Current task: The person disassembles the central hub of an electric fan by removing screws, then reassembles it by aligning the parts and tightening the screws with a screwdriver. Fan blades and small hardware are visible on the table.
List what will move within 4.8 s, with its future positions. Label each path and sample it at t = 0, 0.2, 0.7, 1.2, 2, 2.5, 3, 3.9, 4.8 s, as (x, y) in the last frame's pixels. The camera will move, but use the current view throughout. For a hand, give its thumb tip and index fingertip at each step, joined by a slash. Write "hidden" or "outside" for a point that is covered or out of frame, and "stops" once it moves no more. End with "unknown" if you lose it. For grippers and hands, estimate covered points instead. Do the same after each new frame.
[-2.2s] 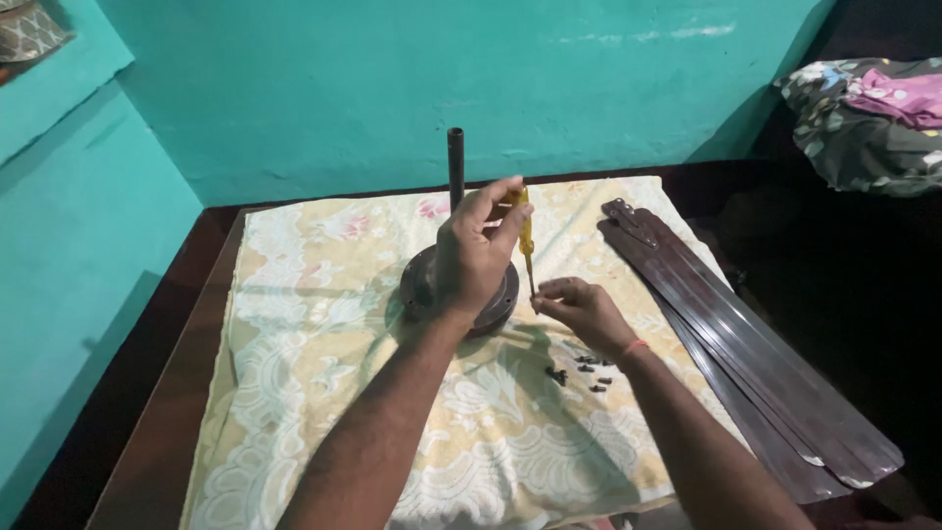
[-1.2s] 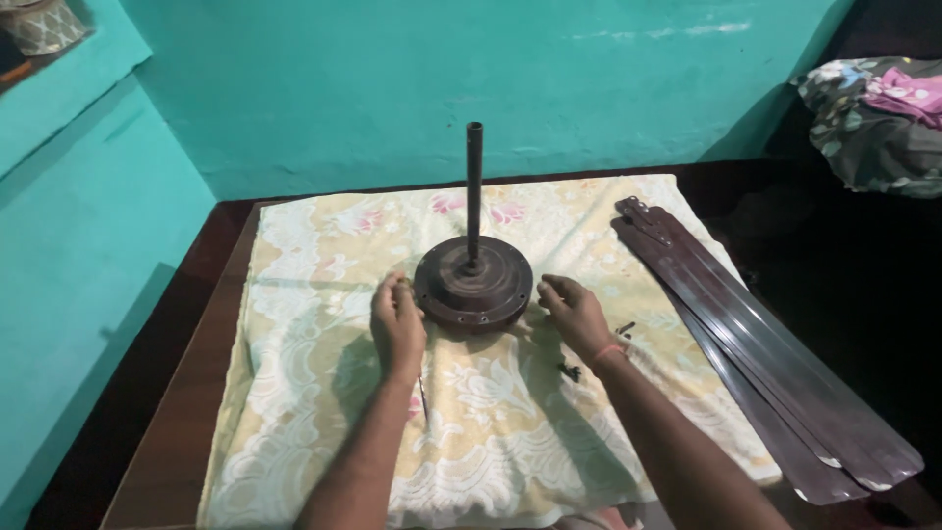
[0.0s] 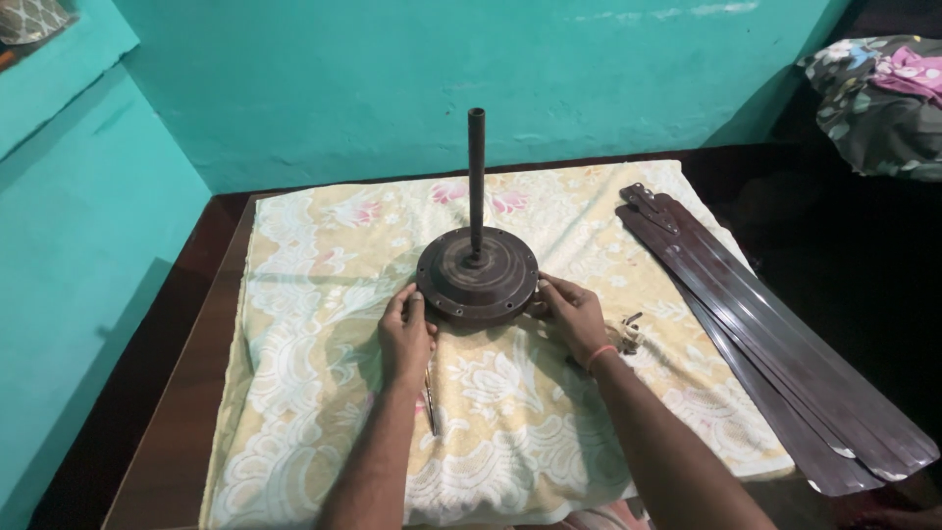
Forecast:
yellow-handled screwdriver: (428, 380) (426, 380) (380, 372) (386, 347) stops
fan motor top cover with rod and stator: (477, 269) (476, 271) (480, 270) (482, 269) (478, 270) (487, 264) (484, 266) (484, 267) (384, 286)
fan motor bottom housing with silver ring: (477, 318) (476, 320) (481, 318) (484, 318) (481, 318) (489, 313) (494, 313) (498, 321) (479, 285)
left hand: (420, 295)/(420, 284) (416, 299)/(418, 288) (383, 301)/(373, 287) (414, 281)/(406, 262) (410, 265)/(412, 251) (472, 221)/(465, 201) (485, 206)/(489, 226) (484, 205)/(487, 223) (349, 189)/(367, 226)
right hand: (543, 285)/(536, 274) (541, 290)/(534, 276) (549, 318)/(545, 293) (510, 299)/(546, 266) (530, 338)/(553, 269) (488, 323)/(552, 253) (485, 327)/(564, 252) (489, 338)/(552, 258) (492, 340)/(543, 262)

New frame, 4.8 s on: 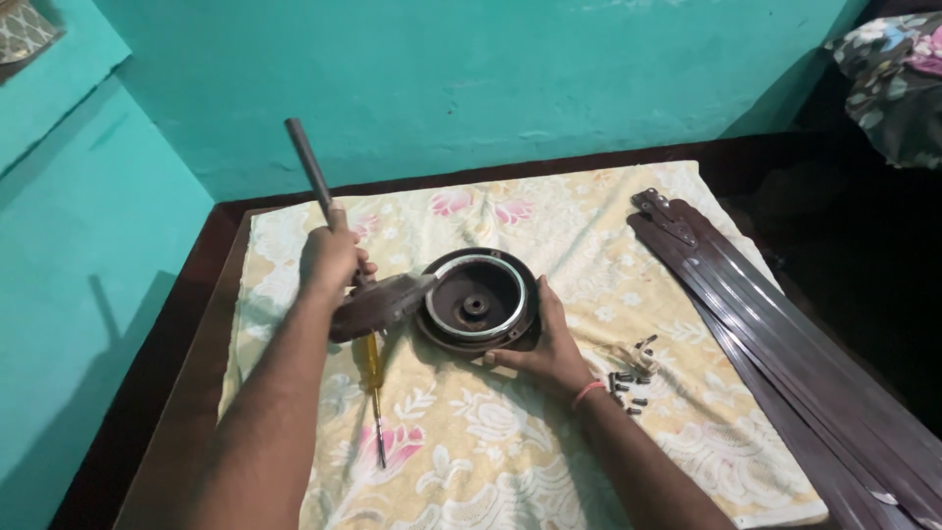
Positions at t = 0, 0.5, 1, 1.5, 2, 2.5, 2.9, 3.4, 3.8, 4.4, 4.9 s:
fan motor top cover with rod and stator: (378, 303) (365, 296) (359, 292) (355, 265) (350, 280) (351, 280) (353, 277) (350, 277) stops
left hand: (338, 204)/(359, 241) (334, 213)/(348, 243) (350, 223)/(328, 246) (364, 203)/(335, 218) (362, 220)/(334, 239) (363, 202)/(343, 233) (351, 204)/(338, 221) (348, 239)/(307, 203) (385, 263)/(345, 215) (482, 282)/(476, 252) (484, 281)/(450, 257)
right hand: (491, 360)/(545, 276) (493, 361)/(527, 281) (490, 366)/(519, 284) (490, 364)/(520, 282) (490, 362)/(523, 283) (492, 354)/(526, 284) (500, 337)/(529, 282) (501, 336)/(531, 283) (494, 311)/(527, 265) (480, 291)/(478, 254) (486, 286)/(494, 252)

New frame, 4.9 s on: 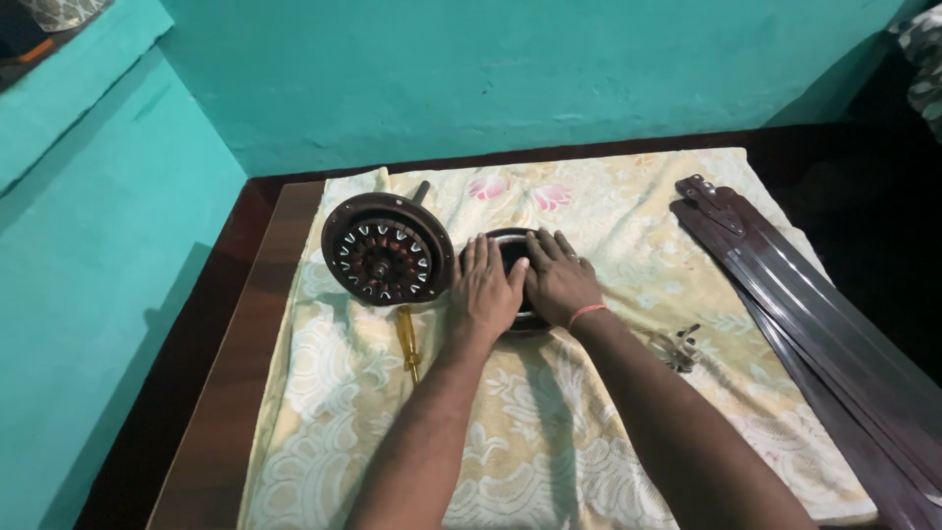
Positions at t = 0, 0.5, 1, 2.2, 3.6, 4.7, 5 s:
fan motor top cover with rod and stator: (387, 250) (387, 250) (387, 250) (391, 246) (396, 249) (402, 276) (400, 277)
left hand: (524, 261)/(488, 237) (538, 295)/(500, 266) (525, 319)/(518, 286) (388, 241)/(324, 222) (330, 264)/(351, 262) (341, 288)/(366, 278) (345, 271)/(375, 270)
right hand: (525, 266)/(533, 233) (542, 292)/(562, 255) (537, 322)/(549, 277) (416, 278)/(445, 199) (456, 274)/(456, 239) (464, 263)/(458, 239) (461, 265)/(458, 238)

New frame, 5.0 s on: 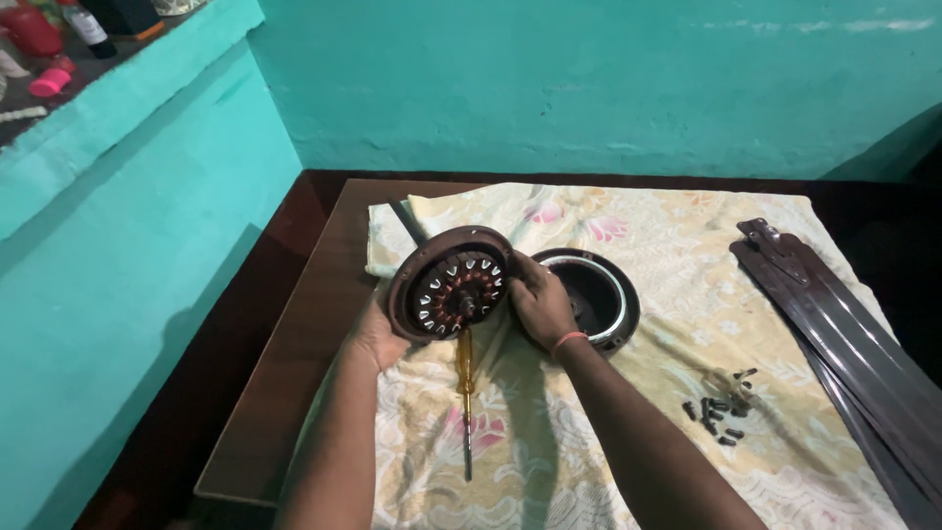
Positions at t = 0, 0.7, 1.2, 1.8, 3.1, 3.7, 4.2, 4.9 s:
fan motor top cover with rod and stator: (452, 284) (455, 296) (450, 298) (451, 300) (513, 340) (549, 304) (594, 281) (591, 283)
fan motor bottom housing with silver ring: (583, 300) (583, 300) (564, 299) (565, 292) (570, 297) (589, 298) (582, 342) (582, 343)
left hand: (400, 272)/(427, 274) (431, 268)/(446, 280) (423, 272)/(432, 281) (421, 278)/(433, 289) (496, 311)/(485, 312) (545, 279)/(528, 283) (595, 256)/(572, 263) (595, 256)/(572, 266)
right hand: (511, 279)/(510, 252) (483, 289)/(499, 246) (614, 281)/(633, 270) (635, 283)/(626, 282) (638, 300)/(629, 295) (640, 306)/(629, 298) stops

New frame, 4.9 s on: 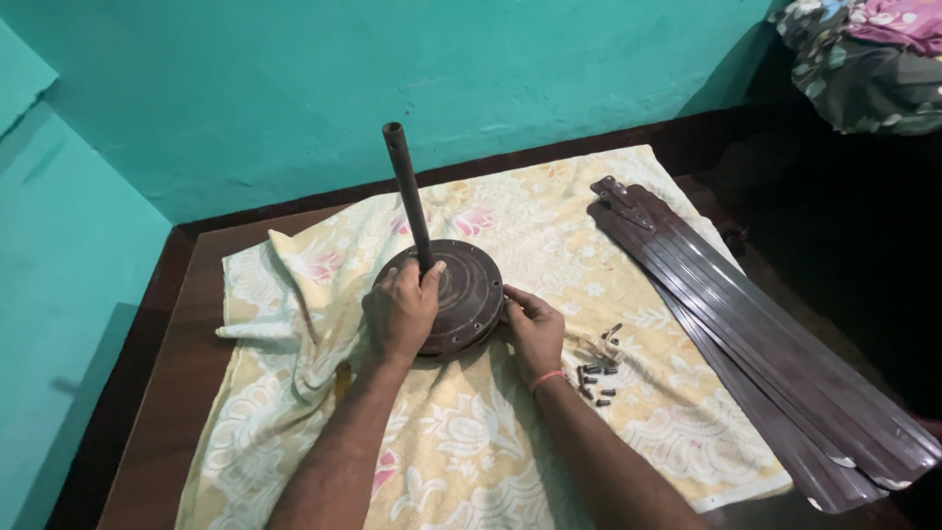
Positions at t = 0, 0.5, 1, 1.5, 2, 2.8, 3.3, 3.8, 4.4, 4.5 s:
right hand: (511, 300)/(502, 287) (509, 301)/(502, 288) (509, 300)/(501, 287) (509, 300)/(502, 287) (510, 301)/(502, 288) (507, 301)/(500, 287) (508, 298)/(500, 288) (503, 294)/(497, 290) (539, 325)/(539, 319) (556, 340)/(556, 333)

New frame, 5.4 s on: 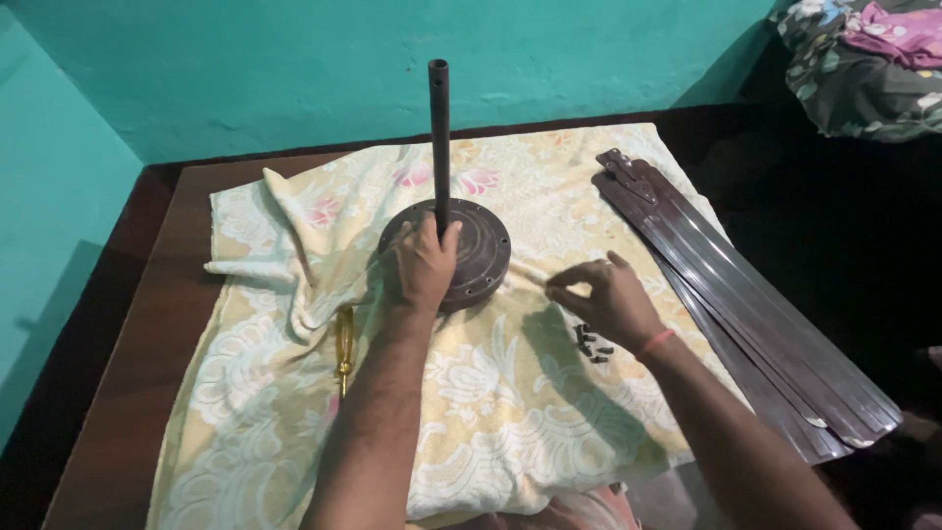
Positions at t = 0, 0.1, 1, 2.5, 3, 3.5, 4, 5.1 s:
yellow-handled screwdriver: (344, 368) (344, 368) (344, 368) (344, 368) (344, 368) (338, 383) (345, 327) (506, 168)
small dark screw: (548, 290) (528, 257) (499, 239) stops
left hand: (456, 223)/(436, 225) (453, 221)/(434, 223) (448, 223)/(431, 226) (449, 224)/(431, 226) (449, 239)/(428, 229) (349, 315)/(332, 302) (341, 280)/(317, 253) (482, 151)/(467, 113)
right hand: (552, 296)/(550, 289) (531, 261)/(531, 253) (502, 240)/(504, 234) (504, 238)/(497, 234) (503, 242)/(497, 237) (504, 243)/(501, 235) stops

